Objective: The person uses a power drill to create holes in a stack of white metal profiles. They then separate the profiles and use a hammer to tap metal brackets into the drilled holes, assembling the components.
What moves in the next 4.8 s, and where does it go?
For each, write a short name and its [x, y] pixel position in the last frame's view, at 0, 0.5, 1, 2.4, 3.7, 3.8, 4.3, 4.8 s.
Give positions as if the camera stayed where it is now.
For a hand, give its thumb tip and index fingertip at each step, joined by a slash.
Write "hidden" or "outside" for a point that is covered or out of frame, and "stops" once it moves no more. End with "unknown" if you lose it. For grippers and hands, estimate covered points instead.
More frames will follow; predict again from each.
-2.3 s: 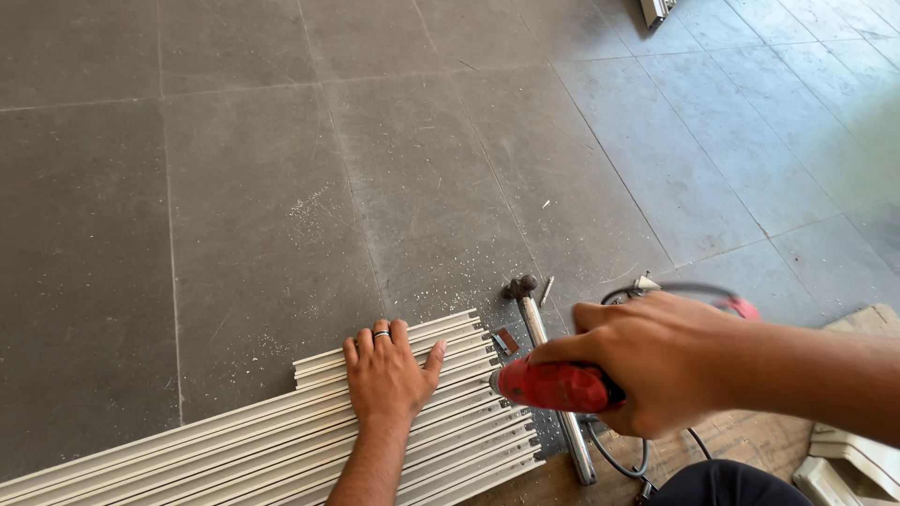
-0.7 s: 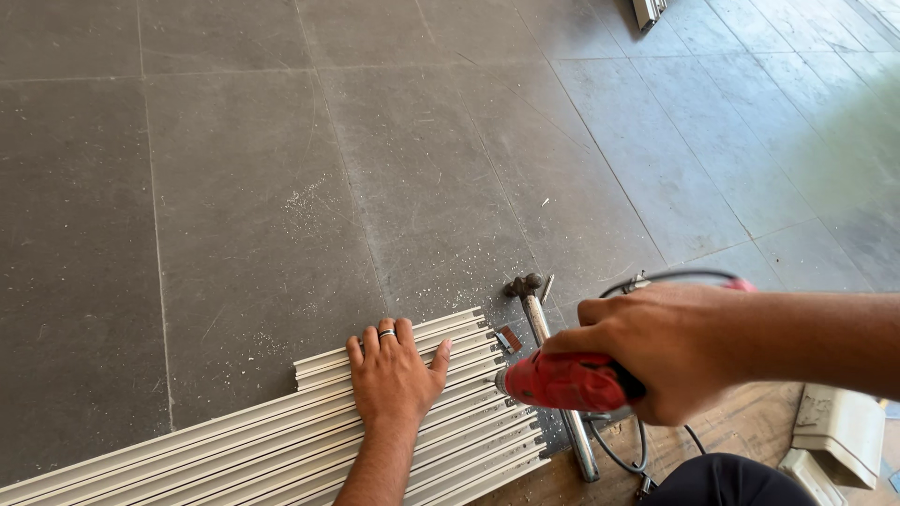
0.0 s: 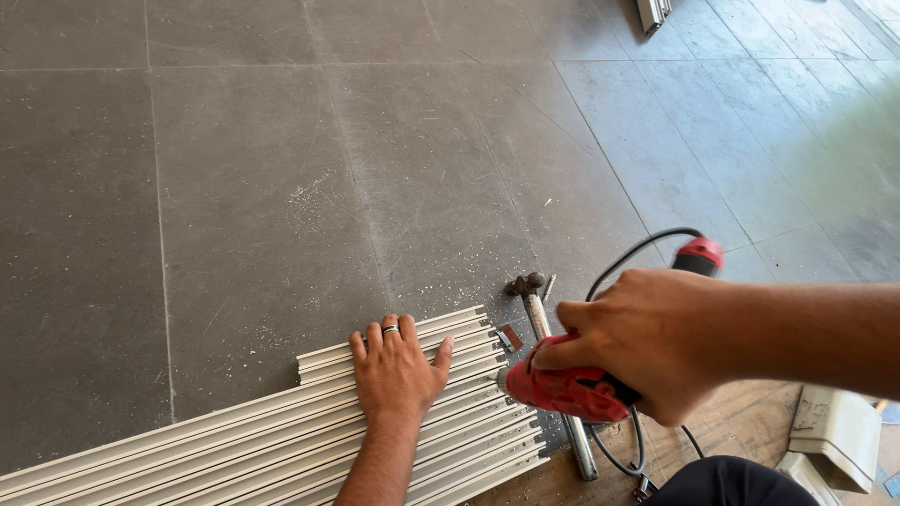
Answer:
red corded power drill: [584, 379] [590, 377] [612, 354] [589, 358] [574, 350] [579, 347] [620, 336] [608, 332]
left hand: [448, 340]/[400, 323] [450, 340]/[400, 327] [448, 341]/[398, 325] [449, 338]/[400, 323] [450, 337]/[400, 321] [449, 334]/[399, 322] [444, 327]/[395, 323] [443, 318]/[400, 329]
right hand: [657, 395]/[547, 367] [653, 392]/[542, 369] [670, 390]/[584, 321] [641, 379]/[541, 341] [640, 359]/[536, 358] [650, 353]/[538, 347] [666, 370]/[590, 311] [656, 372]/[576, 308]

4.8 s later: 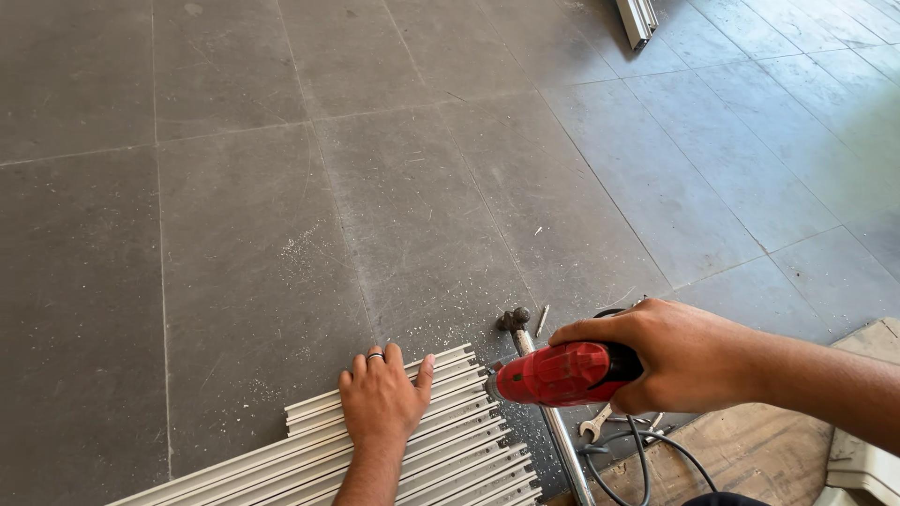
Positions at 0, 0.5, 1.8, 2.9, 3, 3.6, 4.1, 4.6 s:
red corded power drill: [574, 372] [552, 371] [519, 371] [528, 371] [527, 371] [551, 342] [551, 348] [539, 342]
left hand: [431, 358]/[392, 371] [429, 357]/[390, 368] [427, 354]/[397, 365] [436, 351]/[404, 363] [438, 351]/[404, 364] [432, 354]/[398, 365] [448, 364]/[395, 354] [447, 367]/[395, 354]
right hand: [621, 414]/[544, 347] [606, 406]/[537, 355] [575, 369]/[489, 378] [585, 361]/[513, 376] [589, 356]/[509, 377] [600, 377]/[512, 329] [583, 388]/[521, 330] [576, 373]/[504, 328]

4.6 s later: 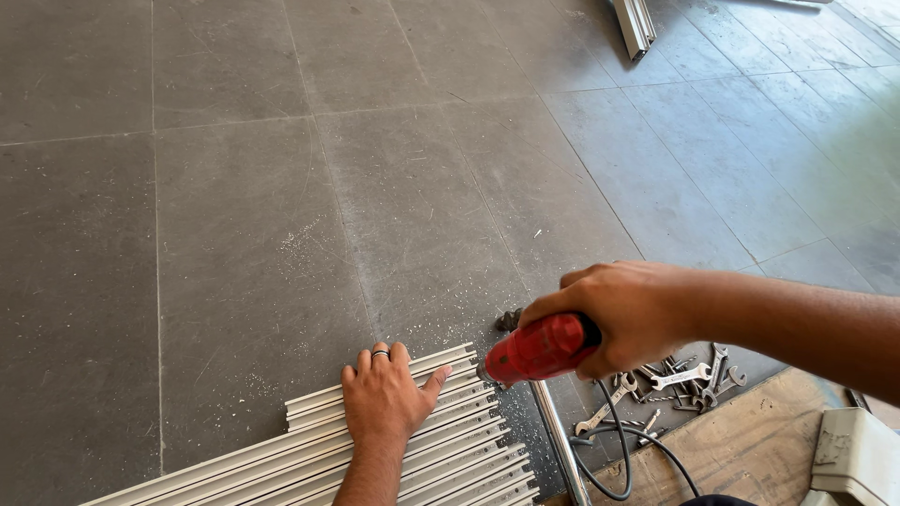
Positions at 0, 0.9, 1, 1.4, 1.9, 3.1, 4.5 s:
red corded power drill: [546, 347] [516, 364] [514, 365] [534, 320] [535, 338] [506, 340] [500, 347]
right hand: [583, 379]/[510, 332] [570, 361]/[491, 378] [568, 362]/[492, 376] [580, 343]/[502, 307] [569, 371]/[510, 319] [554, 334]/[476, 352] [543, 336]/[467, 355]

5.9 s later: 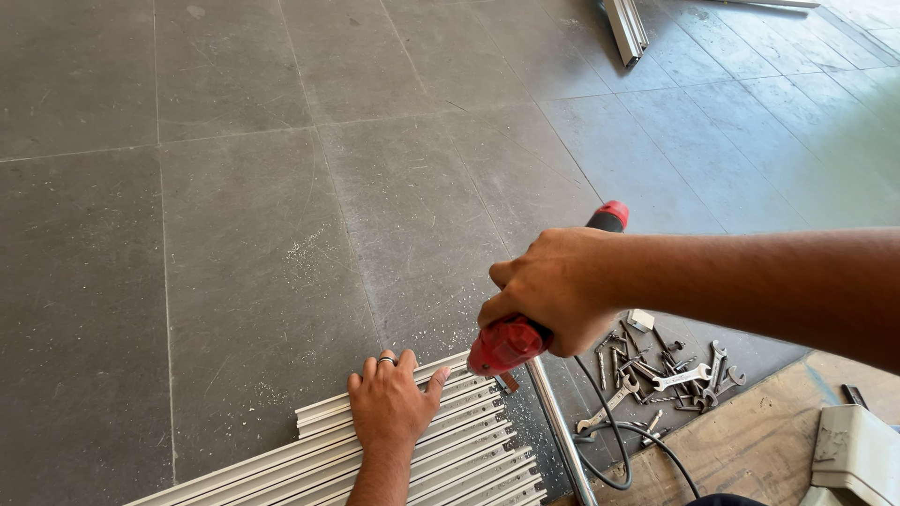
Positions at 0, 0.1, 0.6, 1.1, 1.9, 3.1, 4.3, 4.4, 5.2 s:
red corded power drill: [512, 340] [511, 339] [521, 331] [513, 339] [512, 342] [534, 306] [526, 330] [512, 332] [506, 342]
right hand: [561, 334]/[489, 327] [560, 338]/[491, 324] [530, 362]/[512, 318] [547, 370]/[493, 315] [567, 361]/[486, 330] [587, 335]/[513, 276] [572, 363]/[508, 307] [544, 369]/[497, 311] [542, 361]/[476, 332]

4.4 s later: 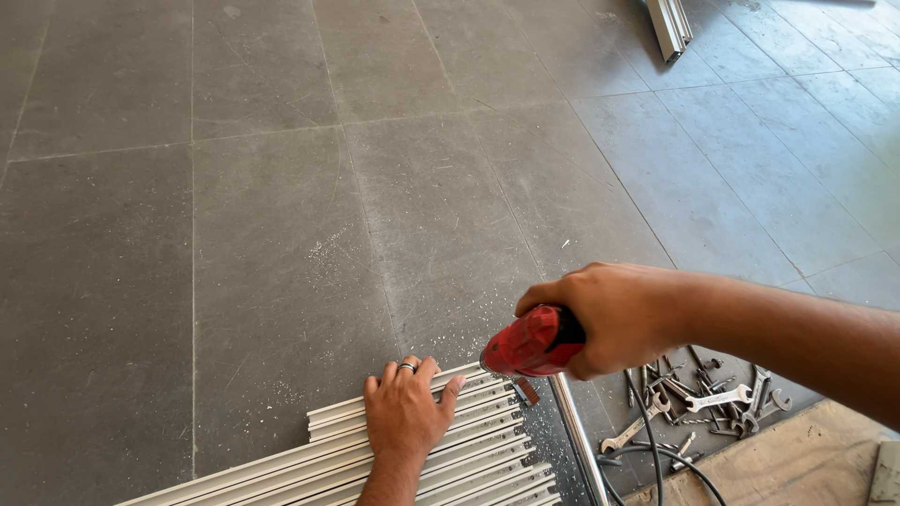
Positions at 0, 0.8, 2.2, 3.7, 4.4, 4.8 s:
red corded power drill: [537, 342] [533, 352] [751, 479] [809, 489] stops
pair of short white metal profiles: [404, 396] [404, 396] [404, 396] [404, 396] [410, 390] [412, 378]
left hand: [463, 378]/[430, 378] [462, 378]/[430, 381] outside/[358, 480] outside/[406, 493] [399, 399]/[391, 363] [374, 389]/[381, 379]
right hand: [569, 384]/[522, 319] [568, 375]/[499, 340] outside/[777, 491] outside [535, 392]/[531, 359] [531, 377]/[531, 349]

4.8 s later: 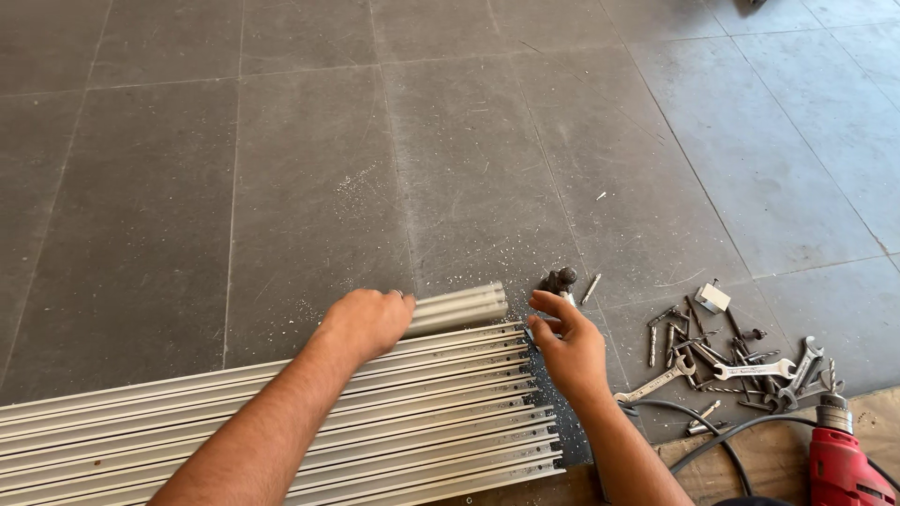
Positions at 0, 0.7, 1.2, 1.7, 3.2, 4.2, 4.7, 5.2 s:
pair of short white metal profiles: [422, 312] [329, 253] [350, 316] [357, 341] outside stops
long white metal profile: [422, 489] [422, 489] [422, 489] [422, 489] outside outside [19, 426] outside
left hand: [387, 318]/[395, 311] [377, 276]/[387, 262] [193, 311]/[171, 291] [217, 330]/[191, 304] outside/[373, 487] outside/[230, 454] unknown
right hand: [531, 319]/[535, 295] [425, 321]/[438, 282] [458, 328]/[460, 293] [474, 327]/[461, 294] [550, 490]/[550, 462] [515, 477]/[518, 436] [472, 445]/[512, 365] [531, 371]/[680, 271]

